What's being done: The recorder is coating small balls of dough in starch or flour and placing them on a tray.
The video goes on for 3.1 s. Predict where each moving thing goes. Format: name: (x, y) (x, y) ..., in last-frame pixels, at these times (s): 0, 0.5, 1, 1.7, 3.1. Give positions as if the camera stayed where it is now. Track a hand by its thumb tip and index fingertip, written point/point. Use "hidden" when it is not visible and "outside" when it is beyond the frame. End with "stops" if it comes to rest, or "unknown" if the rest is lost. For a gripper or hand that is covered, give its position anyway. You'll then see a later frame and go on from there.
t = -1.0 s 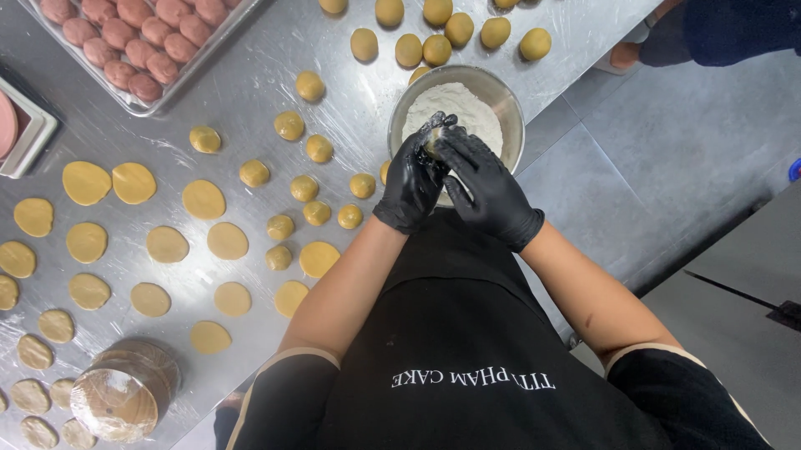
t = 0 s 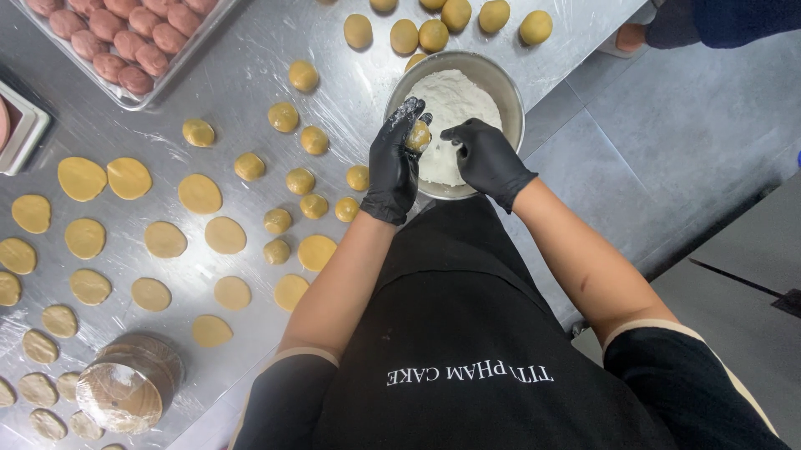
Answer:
yellow dough ball: (418, 135) (439, 146) (450, 143) (465, 138) (432, 150)
left hand: (405, 117)/(415, 100) (431, 132)/(440, 106) (429, 143)/(447, 131) (453, 142)/(457, 115) (413, 134)/(427, 119)
right hand: (462, 156)/(442, 139) (443, 127)/(439, 99) (434, 150)/(422, 120) (470, 130)/(463, 106) (441, 148)/(423, 129)

